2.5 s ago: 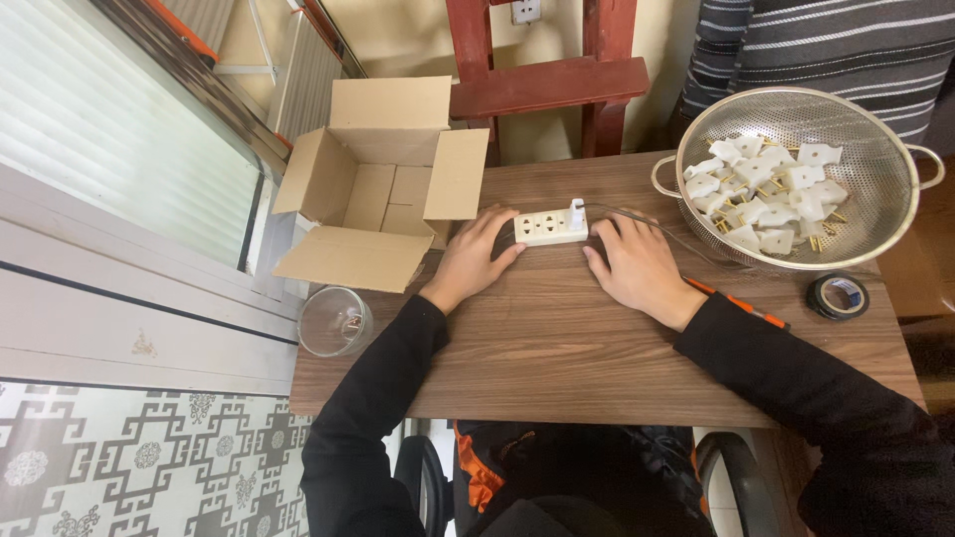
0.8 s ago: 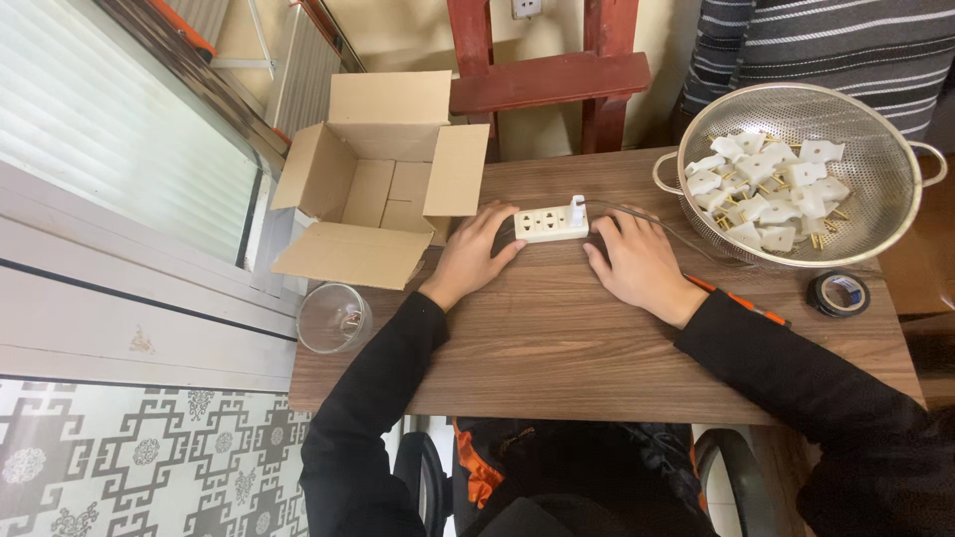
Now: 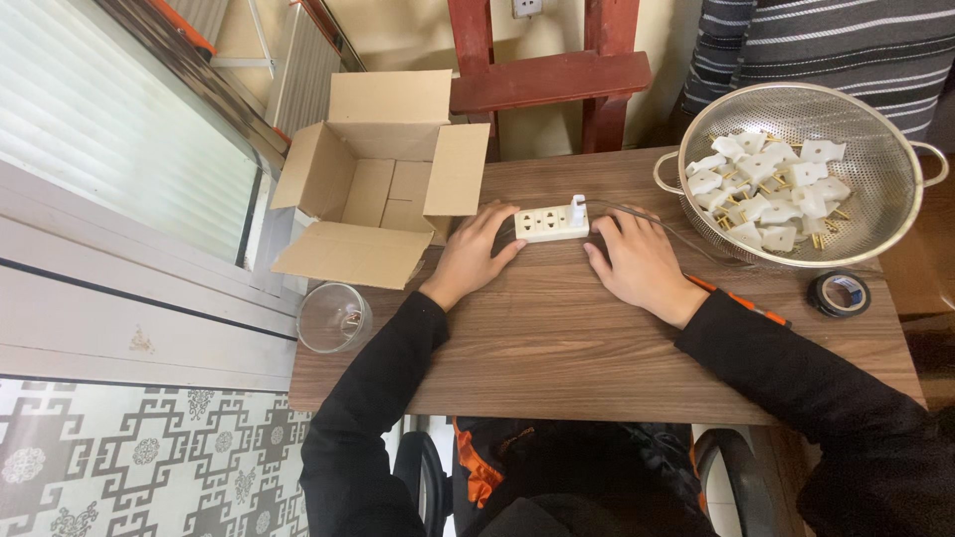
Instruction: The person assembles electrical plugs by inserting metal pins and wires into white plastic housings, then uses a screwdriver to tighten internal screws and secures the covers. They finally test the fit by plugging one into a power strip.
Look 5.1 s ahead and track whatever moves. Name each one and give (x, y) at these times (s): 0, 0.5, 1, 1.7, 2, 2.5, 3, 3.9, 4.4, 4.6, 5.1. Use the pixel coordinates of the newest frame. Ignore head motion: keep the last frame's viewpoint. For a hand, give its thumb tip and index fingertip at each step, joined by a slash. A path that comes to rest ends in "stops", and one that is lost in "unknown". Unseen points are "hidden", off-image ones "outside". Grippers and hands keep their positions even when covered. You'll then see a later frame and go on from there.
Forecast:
left hand: (521, 245)/(519, 209) (520, 245)/(518, 209) (520, 243)/(517, 209) (520, 245)/(518, 209) (520, 245)/(518, 209) (520, 245)/(518, 209) (523, 247)/(521, 202) (553, 248)/(547, 211) (547, 251)/(541, 213) stops
right hand: (591, 250)/(599, 234) (591, 250)/(599, 229) (590, 247)/(600, 224) (590, 251)/(598, 232) (590, 250)/(597, 232) (590, 251)/(597, 232) (589, 252)/(596, 231) (586, 257)/(594, 240) (565, 237)/(568, 201) (556, 231)/(558, 210) (560, 225)/(562, 215)

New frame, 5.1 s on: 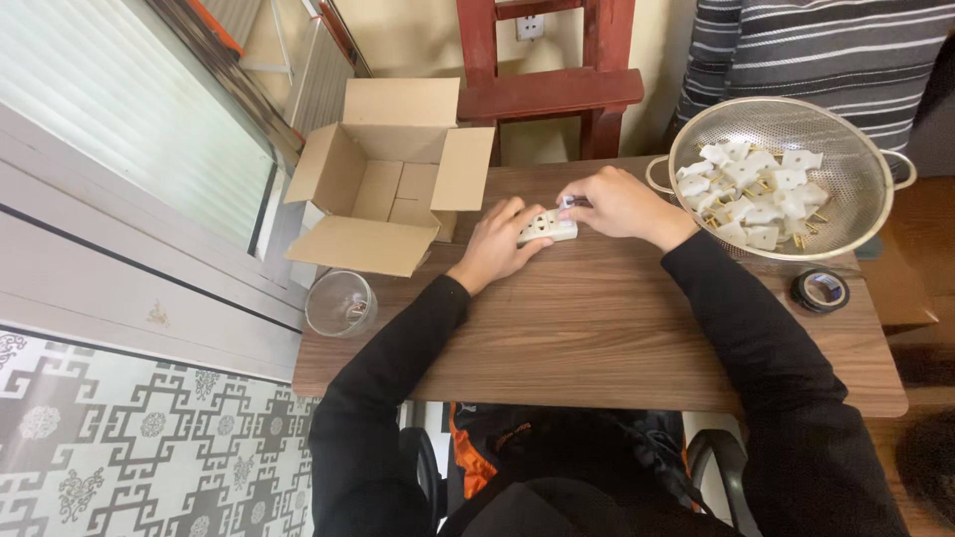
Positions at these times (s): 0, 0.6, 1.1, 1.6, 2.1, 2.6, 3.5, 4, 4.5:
white power strip: (545, 227) (533, 211) (526, 205) (529, 196) stops
white plug with cord: (567, 207) (581, 196) (569, 199) (558, 203) (551, 199) (536, 196) stops
left hand: (547, 245)/(543, 213) (532, 228)/(525, 193) (534, 216)/(524, 185) (547, 206)/(551, 191) (551, 203)/(547, 181) (537, 197)/(531, 174) (532, 203)/(527, 182) stops
right hand: (563, 217)/(564, 209) (578, 204)/(571, 184) (570, 209)/(562, 184) (567, 221)/(566, 181) (708, 320)/(706, 313) (716, 314)/(737, 300) unknown

